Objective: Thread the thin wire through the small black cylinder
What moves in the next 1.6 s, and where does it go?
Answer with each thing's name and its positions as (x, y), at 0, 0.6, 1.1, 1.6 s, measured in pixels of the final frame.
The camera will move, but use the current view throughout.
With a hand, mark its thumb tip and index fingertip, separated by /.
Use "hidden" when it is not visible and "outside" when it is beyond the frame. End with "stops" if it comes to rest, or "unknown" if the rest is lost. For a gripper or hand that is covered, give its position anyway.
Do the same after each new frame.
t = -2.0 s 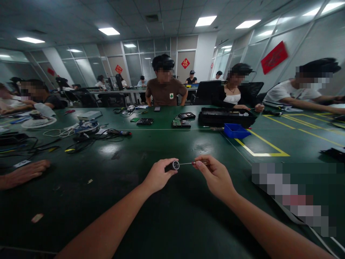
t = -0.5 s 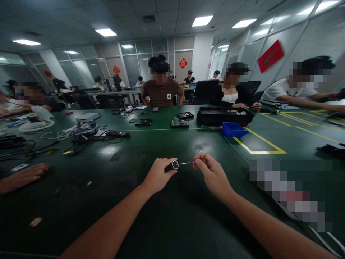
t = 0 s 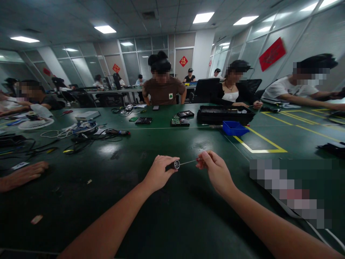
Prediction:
small black cylinder with silver rim: (174, 165) (174, 167) (172, 166) (165, 157)
thin red-handled screwdriver: (194, 161) (192, 163) (192, 164) (197, 155)
small round metal insert: hidden hidden (178, 170) (192, 175)
left hand: (177, 169)/(180, 159) (176, 171)/(180, 160) (174, 170)/(178, 160) (171, 161)/(171, 153)
right hand: (202, 152)/(198, 158) (197, 158)/(195, 162) (196, 158)/(195, 163) (203, 153)/(204, 150)

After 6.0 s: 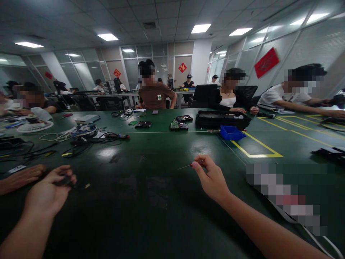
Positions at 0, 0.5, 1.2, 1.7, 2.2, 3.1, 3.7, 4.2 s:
small black cylinder with silver rim: hidden (171, 164) (174, 171) stops
right hand: (194, 163)/(193, 162) (195, 161)/(194, 162) (197, 163)/(195, 160) (196, 163)/(194, 161) (193, 165)/(192, 164) (199, 155)/(195, 159) (198, 159)/(194, 160) (194, 162)/(191, 166)

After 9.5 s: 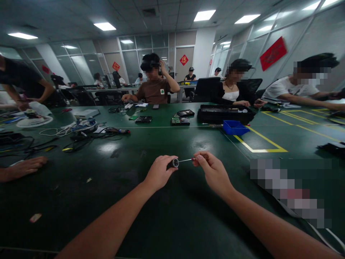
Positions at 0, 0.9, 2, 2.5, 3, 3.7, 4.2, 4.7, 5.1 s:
right hand: (197, 155)/(193, 156) (200, 151)/(197, 154) (194, 158)/(195, 159) (196, 157)/(192, 159) (196, 154)/(195, 154) (200, 151)/(196, 154) (199, 155)/(194, 158) (200, 148)/(198, 154) (201, 150)/(197, 154)

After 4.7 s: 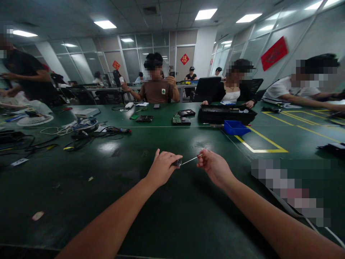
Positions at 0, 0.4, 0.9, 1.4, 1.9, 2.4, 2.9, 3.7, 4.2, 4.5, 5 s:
right hand: (202, 148)/(200, 154) (203, 150)/(199, 154) (199, 153)/(197, 155) (201, 153)/(198, 155) (197, 157)/(198, 159) (202, 154)/(199, 152) (203, 148)/(201, 153) (201, 152)/(197, 153) stops

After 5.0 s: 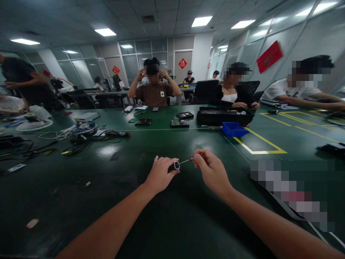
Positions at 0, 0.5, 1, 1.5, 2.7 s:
small black cylinder with silver rim: (174, 166) (174, 164) (174, 164) (168, 158) hidden
thin red-handled screwdriver: (190, 160) (191, 158) (193, 158) (196, 154) (196, 156)
left hand: (178, 170)/(179, 160) (178, 168)/(179, 158) (173, 165)/(179, 158) (173, 161)/(173, 155) (179, 163)/(180, 165)
right hand: (196, 154)/(193, 157) (199, 151)/(195, 152) (199, 150)/(198, 156) (206, 148)/(202, 150) (205, 148)/(200, 151)

